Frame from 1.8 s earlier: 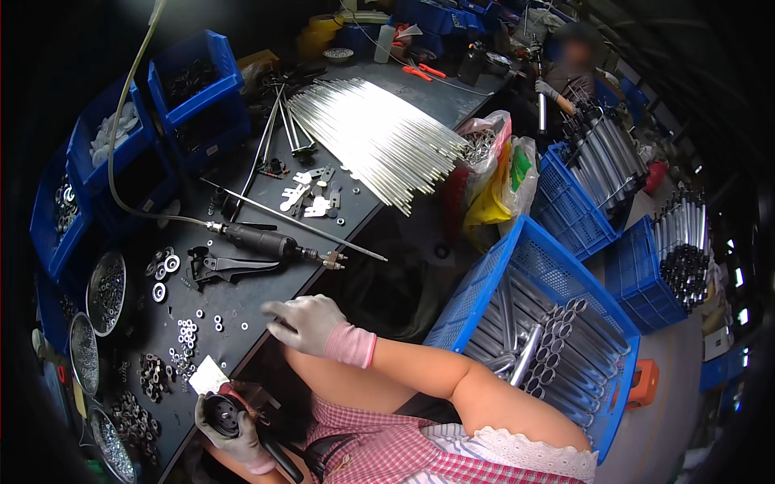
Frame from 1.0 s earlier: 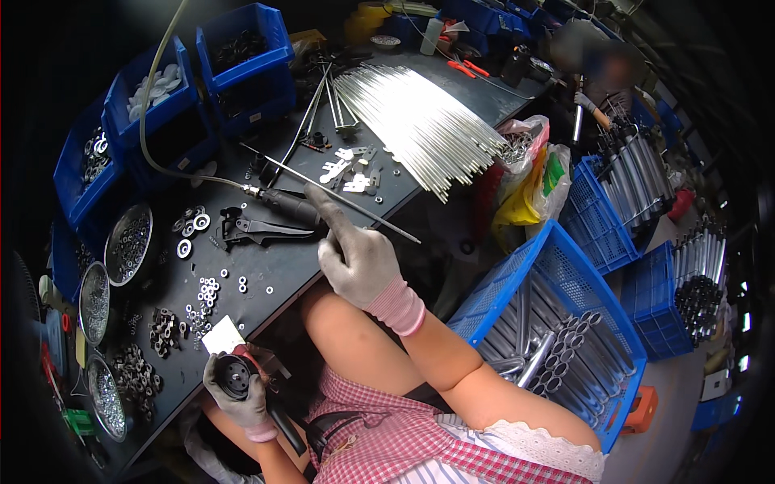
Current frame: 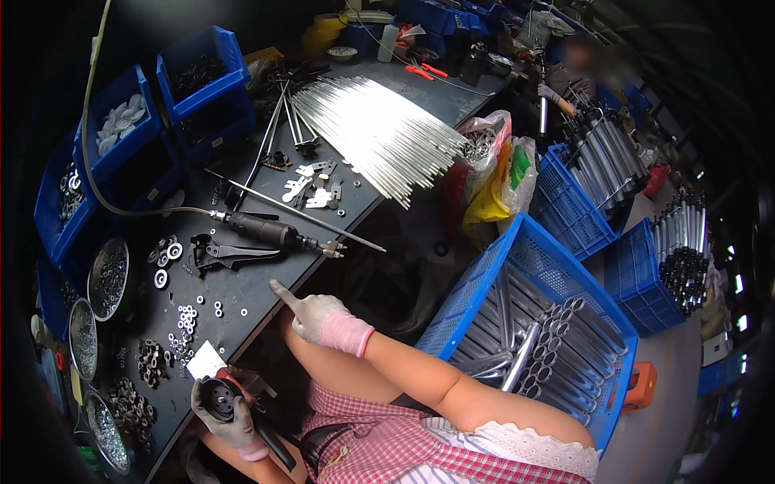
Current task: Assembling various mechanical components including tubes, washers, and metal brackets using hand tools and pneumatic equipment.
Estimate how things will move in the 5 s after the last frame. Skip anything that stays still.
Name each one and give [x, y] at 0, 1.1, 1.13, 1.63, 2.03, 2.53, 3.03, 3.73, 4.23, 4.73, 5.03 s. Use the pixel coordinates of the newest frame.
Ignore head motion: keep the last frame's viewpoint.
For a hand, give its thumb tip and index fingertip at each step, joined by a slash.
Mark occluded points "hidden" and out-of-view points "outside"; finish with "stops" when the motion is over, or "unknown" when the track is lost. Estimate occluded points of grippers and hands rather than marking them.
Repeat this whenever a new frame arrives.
black pneumatic driver: [263, 230] [263, 230] [263, 230] [263, 230] [263, 230] [263, 230] [263, 230] [254, 196] [193, 300] [215, 328] [181, 376]
pump rod assembly with black cap and handle: [218, 399] [217, 402] [217, 403] [221, 406] [221, 406] [221, 406] [221, 406] [234, 382] [240, 377] stops
left hand: [236, 396]/[197, 382] [236, 403]/[196, 386] [236, 403]/[196, 386] outside outside/[551, 477] [544, 476]/[565, 454] outside [261, 377]/[210, 373] [269, 378]/[211, 371] stops
right hand: [299, 322]/[276, 279] [268, 380]/[247, 370] [268, 389]/[247, 380] [271, 382]/[251, 376] outside outside [306, 446]/[282, 445] [262, 201]/[268, 194] [195, 236]/[171, 237] [217, 276]/[210, 269] [177, 329]/[177, 286]

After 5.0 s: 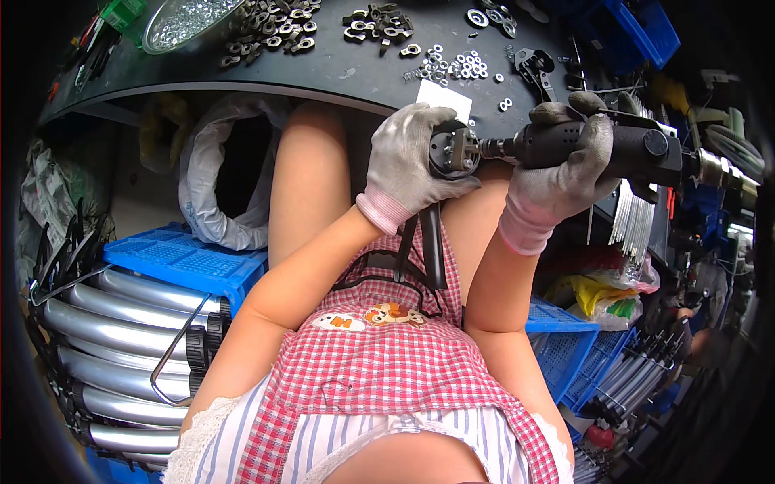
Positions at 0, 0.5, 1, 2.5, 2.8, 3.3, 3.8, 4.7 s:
black pneumatic driver: [593, 148] [587, 114] [593, 119] [589, 130] stops
pump rod assembly with black cap and handle: [451, 150] [454, 150] [453, 151] [425, 135] [431, 137] [420, 139] [449, 150] [446, 154]
left hand: [472, 186]/[450, 116] [473, 183]/[450, 115] [468, 178]/[450, 115] [389, 185]/[384, 185] [392, 184]/[386, 184] [385, 175]/[380, 159] [462, 151]/[467, 120] [459, 148]/[459, 129]
right hand: [606, 123]/[610, 102] [546, 94]/[573, 33] [569, 101]/[566, 44] [395, 173]/[395, 189] [402, 175]/[403, 190] [391, 194]/[394, 182] [449, 77]/[456, 62] [473, 142]/[478, 127]

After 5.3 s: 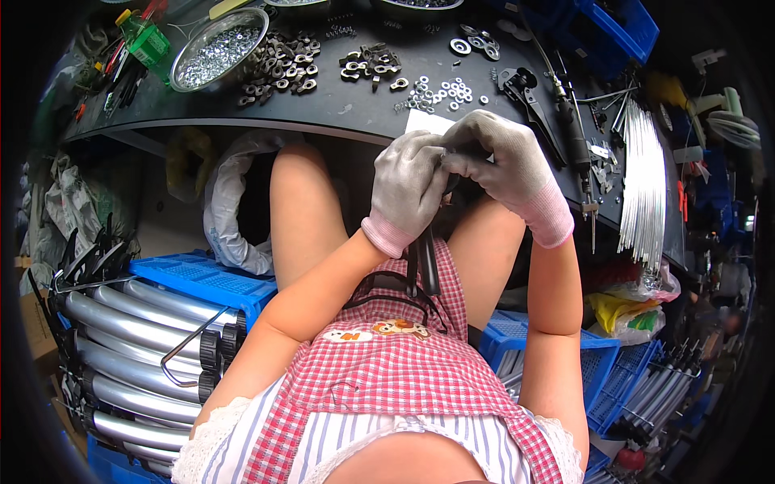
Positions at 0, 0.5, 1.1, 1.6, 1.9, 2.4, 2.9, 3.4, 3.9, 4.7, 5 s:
left hand: [444, 166]/[440, 152] [443, 165]/[441, 151] [442, 167]/[438, 155] [443, 168]/[439, 154] [442, 169]/[439, 155] [442, 164]/[441, 155] [441, 166]/[441, 149] [460, 194]/[432, 127] [440, 164]/[438, 150] [432, 170]/[435, 159] [432, 170]/[435, 160]
right hand: [451, 159]/[447, 143] [452, 162]/[449, 149] [452, 162]/[441, 143] [454, 169]/[442, 148] [450, 167]/[447, 147] [464, 154]/[454, 135] [446, 159]/[443, 137] [486, 151]/[460, 122] [466, 195]/[453, 194] [445, 101]/[444, 88] [462, 147]/[458, 132]

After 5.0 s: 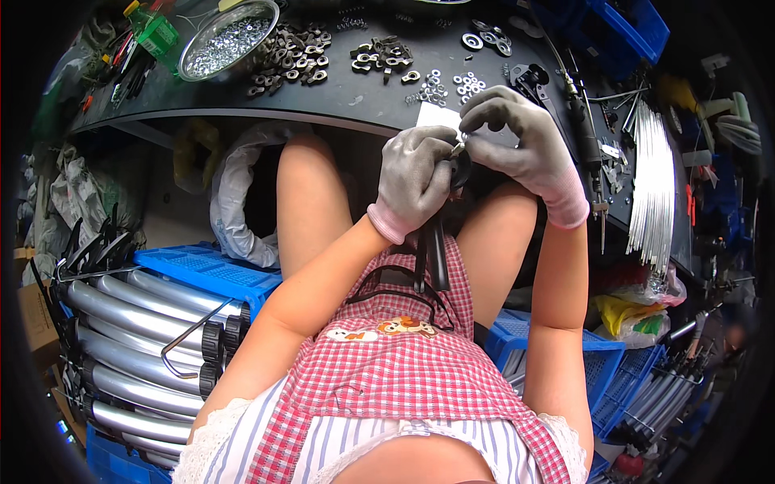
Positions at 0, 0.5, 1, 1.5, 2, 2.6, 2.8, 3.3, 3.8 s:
pump rod assembly with black cap and handle: [449, 165] [456, 159] [405, 170] [390, 163] [409, 162] [416, 158] [414, 156] [433, 165] [442, 163]
small flat washer: [461, 137] [433, 134] [410, 132] [390, 132] [396, 134] [403, 138] [400, 138] [425, 142] [451, 147]
left hand: [444, 162]/[447, 153] [447, 157]/[452, 147] [411, 156]/[410, 140] [395, 159]/[398, 139] [404, 155]/[408, 129] [405, 154]/[414, 131] [404, 151]/[413, 133] [419, 161]/[429, 145] [438, 162]/[443, 151]
right hand: [474, 139]/[471, 124] [478, 149]/[464, 129] [430, 154]/[441, 137] [407, 149]/[427, 132] [426, 148]/[435, 139] [464, 148]/[449, 126] [461, 147]/[440, 138] [483, 160]/[461, 136] [513, 170]/[459, 136]

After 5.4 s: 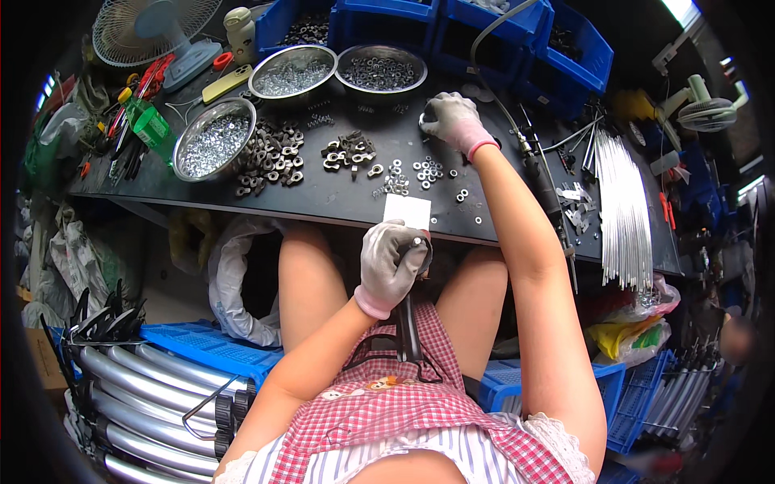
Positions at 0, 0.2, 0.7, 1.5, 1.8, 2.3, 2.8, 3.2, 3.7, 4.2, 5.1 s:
white plastic disc: hidden hidden hidden hidden hidden [470, 109] [417, 227] [413, 230] [414, 236] stops
dished metal washer: hidden [410, 141] [407, 240] [412, 253] [411, 250] [411, 244] hidden hidden hidden hidden hidden
left hand: [427, 250]/[418, 240] [426, 247]/[416, 238] [434, 274]/[381, 205] [430, 266]/[415, 234] [428, 260]/[415, 230] [431, 255]/[415, 232] [437, 247]/[422, 220] [443, 264]/[406, 193] [433, 250]/[414, 217] [435, 253]/[413, 215] [439, 241]/[417, 210]
right hand: [427, 128]/[431, 113] [418, 162]/[407, 141] [416, 258]/[404, 233] [473, 96]/[466, 85] [466, 104]/[459, 92] [467, 112]/[474, 96] [433, 241]/[432, 230] [440, 251]/[426, 240] [437, 183]/[436, 170] [422, 186]/[425, 171] [425, 236]/[422, 218]

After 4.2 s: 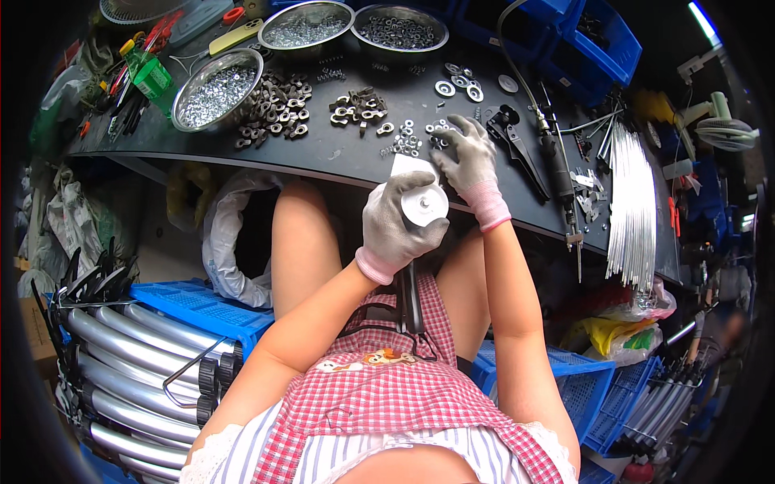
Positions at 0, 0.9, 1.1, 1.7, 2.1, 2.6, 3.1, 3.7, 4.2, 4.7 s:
left hand: [443, 223]/[424, 181] [449, 210]/[428, 175] [452, 212]/[432, 175] [454, 226]/[434, 168] [450, 229]/[420, 163] [438, 211]/[431, 188] [435, 213]/[429, 190] [433, 209]/[433, 189] [449, 233]/[435, 172] [436, 221]/[436, 193]
right hand: [434, 153]/[438, 138] [435, 203]/[434, 183] [436, 204]/[434, 187] [444, 210]/[441, 193] [453, 212]/[442, 182] [445, 232]/[435, 187] [463, 191]/[439, 171] [436, 201]/[434, 183] [447, 205]/[439, 189] [444, 211]/[431, 188]

